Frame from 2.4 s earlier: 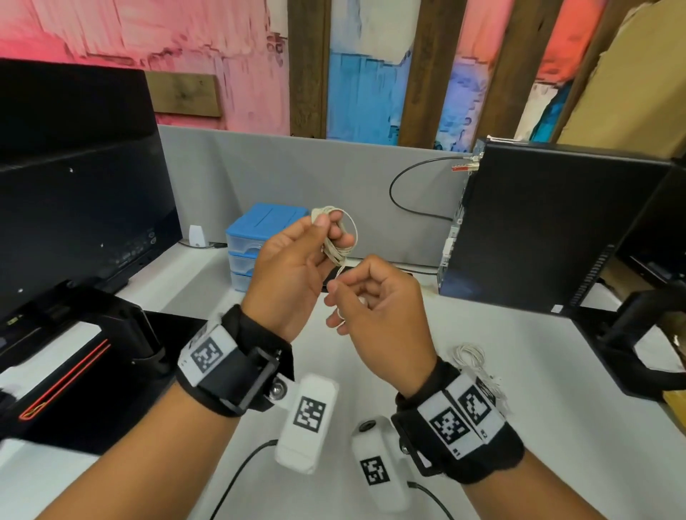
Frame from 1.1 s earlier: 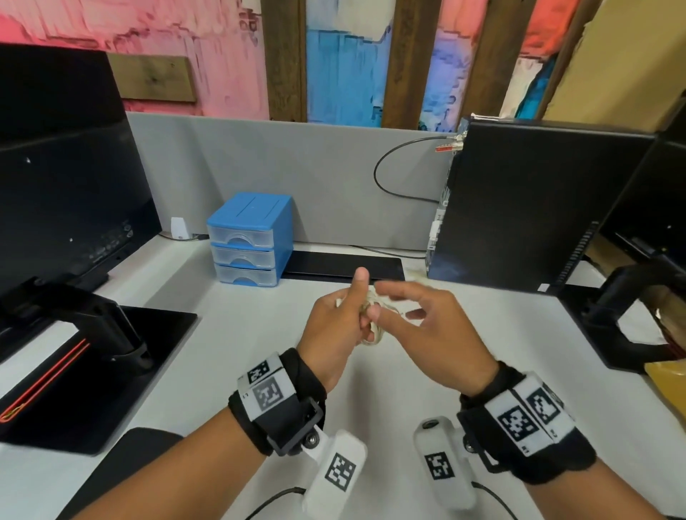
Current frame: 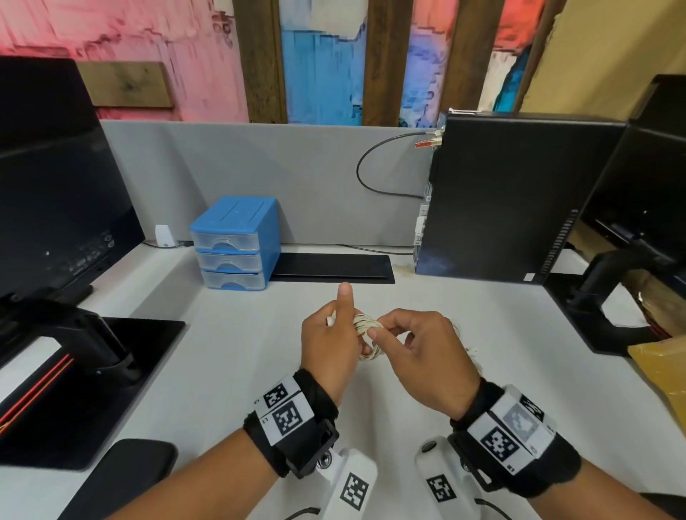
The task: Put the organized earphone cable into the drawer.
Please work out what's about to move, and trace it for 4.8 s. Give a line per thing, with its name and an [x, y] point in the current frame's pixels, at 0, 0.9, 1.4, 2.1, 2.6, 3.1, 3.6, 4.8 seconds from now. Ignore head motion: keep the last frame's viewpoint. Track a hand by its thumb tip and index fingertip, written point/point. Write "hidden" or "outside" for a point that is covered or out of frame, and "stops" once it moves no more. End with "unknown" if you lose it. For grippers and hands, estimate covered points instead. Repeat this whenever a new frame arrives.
white coiled earphone cable: [367, 332] [371, 342] [394, 300] [380, 350] [375, 346] [378, 340] [378, 333] [374, 332]
left hand: [344, 283]/[363, 324] [346, 308]/[356, 289] [371, 331]/[380, 334] [372, 305]/[390, 333] [380, 349]/[398, 334] [379, 331]/[387, 334] [376, 339]/[383, 322] [368, 339]/[383, 336]
right hand: [373, 325]/[366, 335] [380, 331]/[372, 334] [409, 290]/[401, 294] [385, 333]/[381, 343] [380, 332]/[380, 341] [387, 324]/[382, 332] [388, 320]/[386, 324] [384, 320]/[375, 326]

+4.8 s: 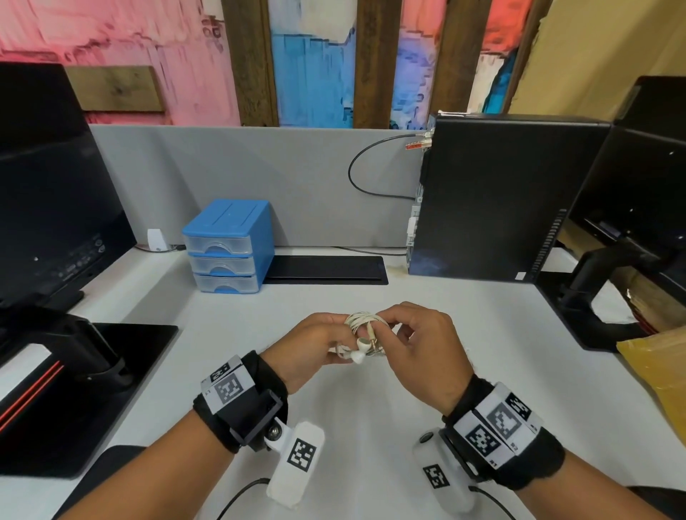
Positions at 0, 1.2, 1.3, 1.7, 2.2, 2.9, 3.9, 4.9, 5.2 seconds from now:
white coiled earphone cable: [366, 333] [375, 318] [382, 313] [374, 327] [368, 344] [339, 286] [309, 243] [261, 266] [255, 259]
blue plastic three-drawer organizer: [228, 246] [228, 246] [228, 246] [228, 246] [228, 246] [228, 246] [246, 234] [241, 242] [241, 242]
left hand: [360, 340]/[376, 337] [378, 335]/[387, 323] [378, 336]/[389, 324] [363, 362]/[376, 341] [369, 331]/[375, 317] [327, 279]/[324, 278] [265, 242]/[266, 252] [283, 279]/[285, 281] [280, 277]/[283, 278]
right hand: [376, 321]/[367, 327] [392, 303]/[387, 306] [400, 294]/[395, 298] [388, 311]/[382, 319] [369, 325]/[375, 330] [343, 282]/[355, 279] [308, 238]/[325, 234] [273, 255]/[271, 249] [261, 251]/[258, 259]

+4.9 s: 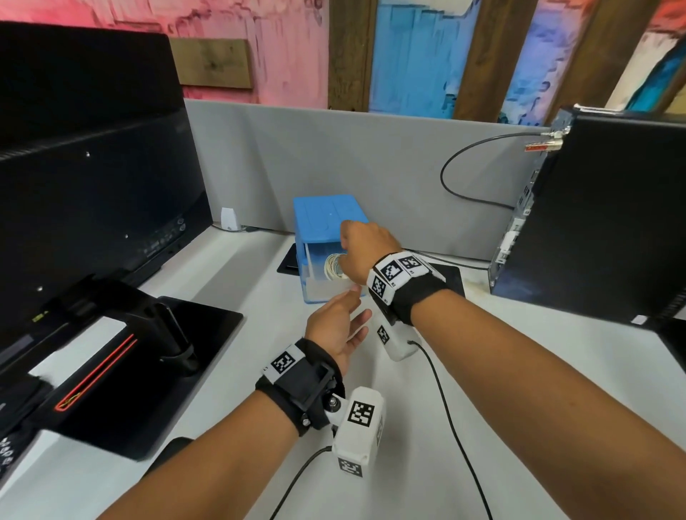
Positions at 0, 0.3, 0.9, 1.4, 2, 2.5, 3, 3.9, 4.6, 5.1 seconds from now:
white coiled earphone cable: [545, 385] [545, 385] [545, 385] [545, 385] [545, 385] [546, 389] [460, 278] [341, 291] [343, 270] [334, 274]
left hand: [359, 287]/[359, 287] [355, 283]/[357, 284] [343, 262]/[352, 270] [341, 246]/[350, 262] [350, 267]/[348, 272] [350, 272]/[350, 281] [354, 287]/[357, 298] [358, 303]/[366, 314] [357, 272]/[361, 287] [354, 293]/[359, 297]
right hand: [349, 257]/[347, 250] [338, 251]/[333, 259] [325, 236]/[347, 248] [494, 268]/[495, 279] [532, 357]/[529, 358] [534, 371]/[531, 375] [457, 266]/[460, 261] [358, 275]/[358, 279] [461, 253]/[458, 262] [315, 278]/[343, 298]

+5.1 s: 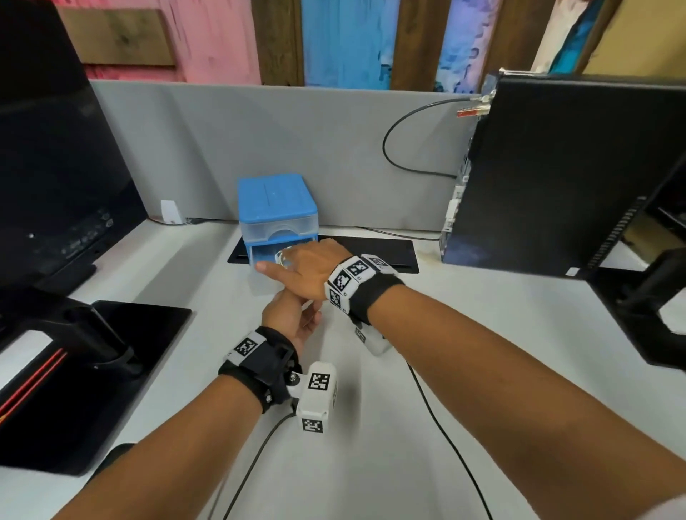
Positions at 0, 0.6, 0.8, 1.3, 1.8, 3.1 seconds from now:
white coiled earphone cable: [504, 382] [504, 382] [504, 382] [509, 386] [398, 282] hidden
left hand: [305, 275]/[311, 278] [288, 240]/[296, 254] [287, 244]/[299, 256] [303, 274]/[308, 281] [305, 294]/[311, 300] [311, 303]/[309, 288]
right hand: [257, 262]/[293, 281] [388, 270]/[390, 268] [474, 322]/[470, 322] [490, 364]/[484, 358] [398, 264]/[407, 274] [337, 260]/[343, 267]

